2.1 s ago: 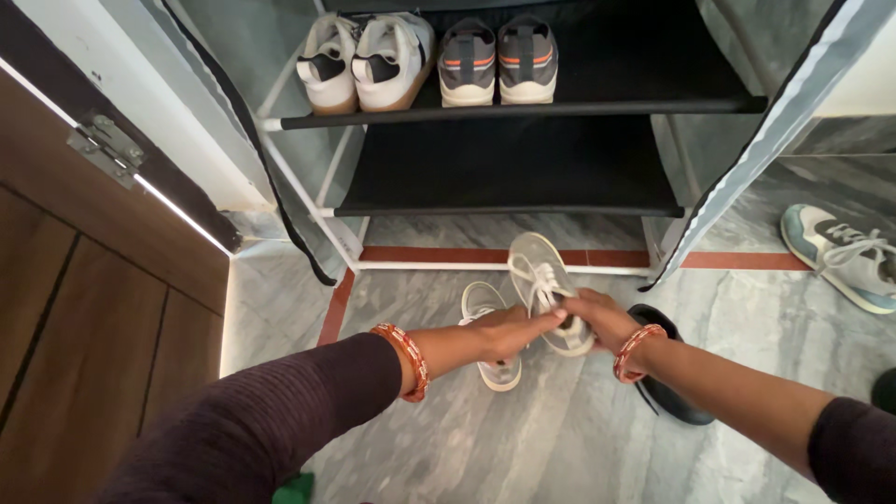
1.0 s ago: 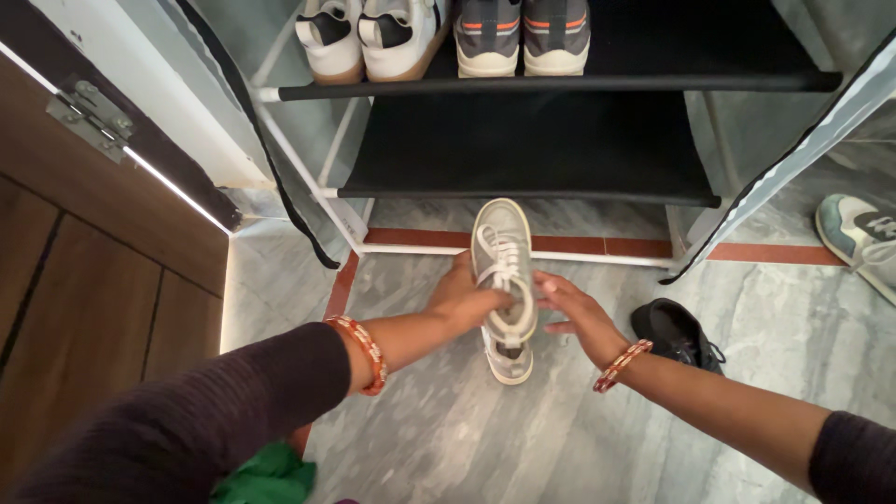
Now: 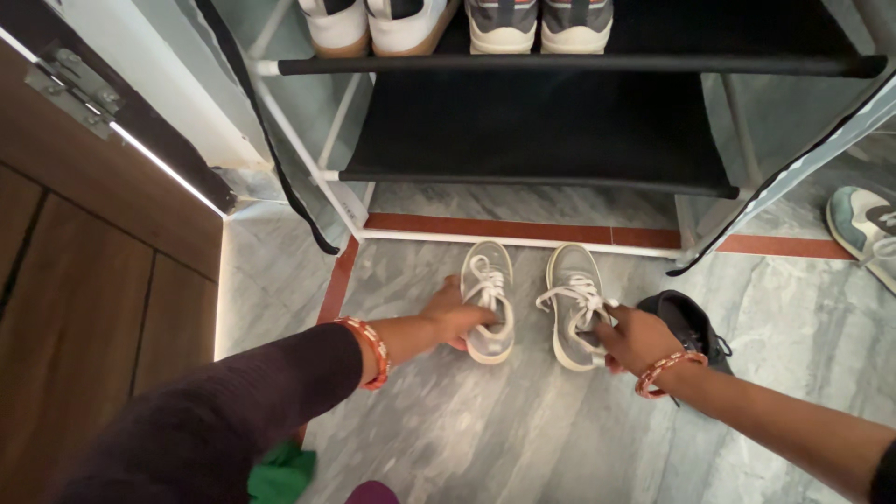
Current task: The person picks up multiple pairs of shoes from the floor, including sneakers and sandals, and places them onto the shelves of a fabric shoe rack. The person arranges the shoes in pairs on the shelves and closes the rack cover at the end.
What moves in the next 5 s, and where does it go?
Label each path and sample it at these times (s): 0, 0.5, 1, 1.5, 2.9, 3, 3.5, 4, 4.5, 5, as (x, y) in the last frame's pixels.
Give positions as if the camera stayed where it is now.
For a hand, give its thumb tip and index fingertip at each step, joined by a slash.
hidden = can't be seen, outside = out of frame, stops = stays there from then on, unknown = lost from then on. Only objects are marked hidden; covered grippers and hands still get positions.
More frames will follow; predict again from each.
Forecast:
light grey sneaker with white laces: (487, 300) (515, 312) (518, 301) (506, 316) (548, 190) (554, 177) (685, 49) (693, 49) outside (739, 5)
light grey sneaker with white laces: (575, 305) (577, 311) (577, 313) (573, 318) (861, 287) outside hidden hidden hidden hidden
left hand: (496, 319)/(466, 285) (515, 320)/(472, 269) (536, 367)/(520, 335) (497, 390)/(492, 350) (453, 230)/(474, 218) (460, 233)/(483, 211) (663, 179)/(633, 117) (664, 177)/(656, 126) (771, 96)/(744, 22) (766, 35)/outside
right hand: (597, 325)/(598, 324) (584, 336)/(592, 306) (584, 387)/(577, 339) (573, 380)/(571, 350) (768, 303)/(762, 255) (768, 295)/(781, 245) (880, 162)/outside (869, 165)/outside (882, 81)/outside (840, 59)/outside

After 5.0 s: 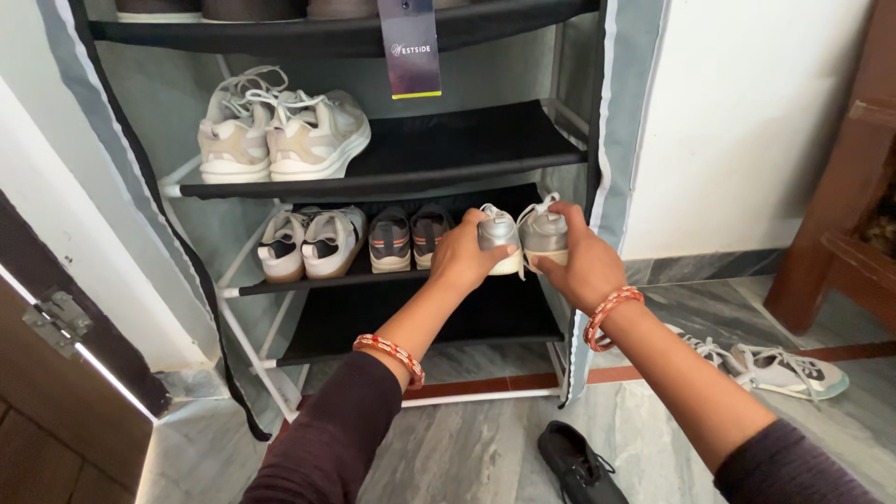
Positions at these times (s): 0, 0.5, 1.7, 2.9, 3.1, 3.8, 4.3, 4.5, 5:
light grey sneaker with white laces: (498, 238) (482, 221) (475, 229) (474, 223) (493, 225) (485, 226) stops
light grey sneaker with white laces: (543, 235) (527, 223) stops
left hand: (513, 250)/(484, 219) (493, 253)/(480, 225) (486, 252)/(472, 227) (479, 242)/(475, 220) (495, 243)/(489, 219) (489, 244)/(482, 221) (435, 236)/(414, 206) (399, 251)/(376, 223) (403, 263)/(381, 229)
right hand: (537, 261)/(557, 209) (528, 233)/(541, 198) (524, 236)/(536, 215) (537, 231)/(534, 208) (534, 227)/(540, 207) (522, 233)/(531, 210) (467, 226)/(471, 200) (433, 243)/(440, 211) (427, 252)/(439, 227)

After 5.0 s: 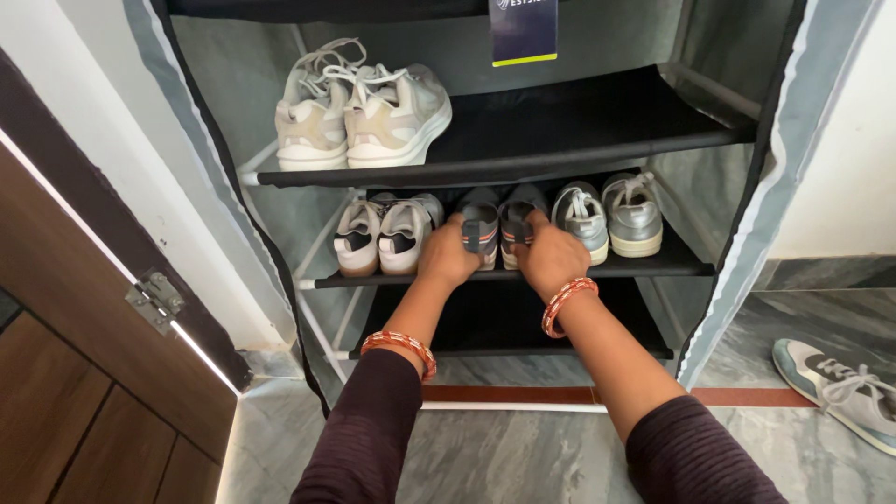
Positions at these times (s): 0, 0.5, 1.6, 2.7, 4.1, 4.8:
dark grey sneaker with orange stripe: (479, 228) (475, 229) (494, 248) stops
dark grey sneaker with orange stripe: (521, 224) (520, 228) (546, 247) stops
black lace-up shoe: (663, 495) (663, 495) (663, 495) (663, 495) outside outside
black lace-up shoe: outside outside outside outside outside (582, 495)
left hand: (484, 258)/(462, 219) (480, 256)/(452, 217) (840, 388)/(887, 357) (833, 503)/(888, 492) outside (480, 475)/(494, 468)
right hand: (514, 249)/(530, 220) (516, 250)/(539, 215) outside outside outside (614, 498)/(612, 487)

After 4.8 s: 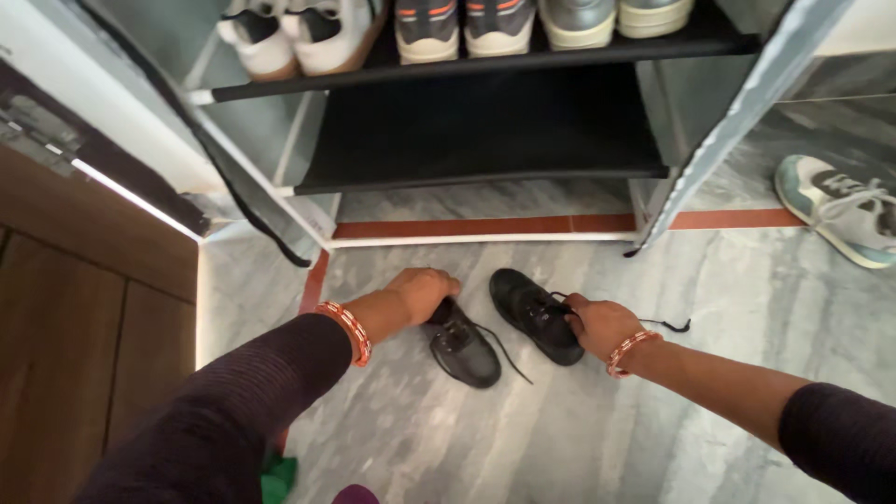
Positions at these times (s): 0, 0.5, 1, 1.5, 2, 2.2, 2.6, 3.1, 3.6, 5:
black lace-up shoe: (461, 343) (460, 339) (463, 346) (457, 333) (521, 291) (545, 275) (582, 280) (564, 298) (564, 298) (524, 290)
black lace-up shoe: (536, 316) (522, 312) (447, 256) (376, 256) (410, 286) (452, 309) (462, 313) (448, 323) stops
left hand: (437, 304)/(452, 297) (436, 309)/(438, 287) (466, 291)/(443, 255) (381, 282)/(372, 260) (416, 305)/(404, 292) (458, 328)/(449, 319) (463, 331)/(431, 300) (507, 316)/(493, 260) (499, 268)/(499, 268) (450, 305)/(453, 306)
right hand: (571, 317)/(571, 308) (557, 312)/(566, 316) (496, 288)/(500, 275) (516, 327)/(458, 315) (553, 310)/(546, 284) (568, 300)/(579, 275) (574, 282)/(609, 279) (567, 272)/(571, 268) (544, 242)/(530, 232) (559, 302)/(559, 306)

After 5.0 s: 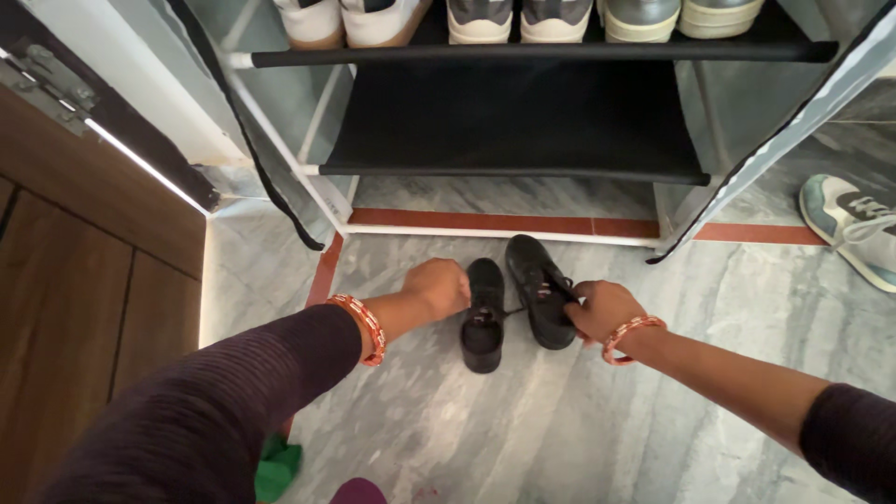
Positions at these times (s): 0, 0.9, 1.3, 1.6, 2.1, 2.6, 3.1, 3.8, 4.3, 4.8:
black lace-up shoe: (542, 291) (536, 307) (537, 302) (536, 294) (562, 281) (563, 282) (503, 199) (457, 123) (425, 117) (412, 118)
black lace-up shoe: (483, 315) (479, 318) (480, 310) (490, 309) (510, 284) (467, 287) (367, 158) (286, 102) (315, 102) (325, 105)
left hand: (462, 302)/(465, 303) (473, 344)/(473, 324) (456, 371)/(462, 341) (483, 356)/(466, 336) (513, 293)/(480, 278) (464, 269)/(442, 251) (397, 151)/(376, 140) (363, 169)/(327, 148) (365, 154)/(340, 131) (361, 161)/(343, 135)
right hand: (574, 307)/(572, 311) (553, 345)/(552, 295) (560, 362)/(566, 341) (544, 341)/(556, 318) (549, 287)/(572, 278) (548, 280)/(571, 272) (514, 180)/(534, 188) (457, 164)/(487, 139) (415, 140)/(444, 120) (406, 151)/(421, 128)

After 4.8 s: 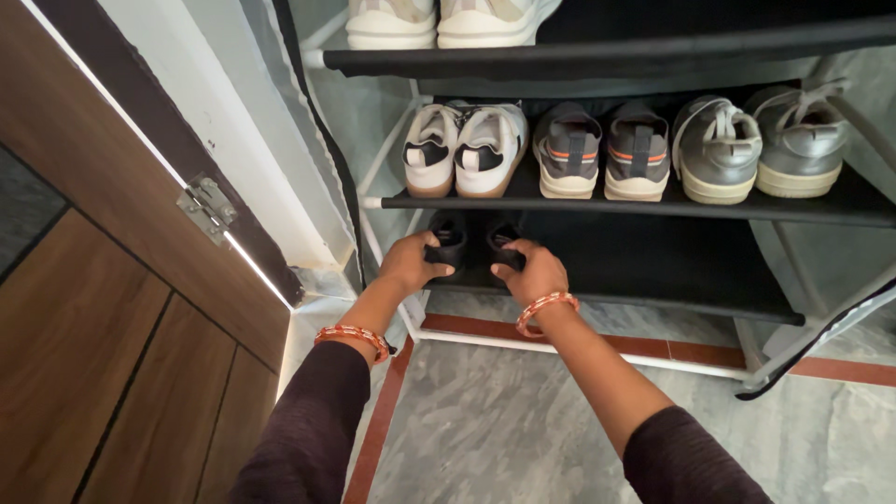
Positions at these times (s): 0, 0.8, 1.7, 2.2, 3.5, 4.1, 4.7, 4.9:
left hand: (449, 273)/(433, 248) (451, 270)/(438, 252) (458, 274)/(439, 230) (478, 263)/(465, 238) outside/(892, 419) (843, 493)/(842, 382) (890, 471)/(850, 361) outside
right hand: (495, 269)/(508, 248) (487, 267)/(487, 253) (495, 297)/(508, 247) (612, 319)/(595, 267) outside outside outside outside

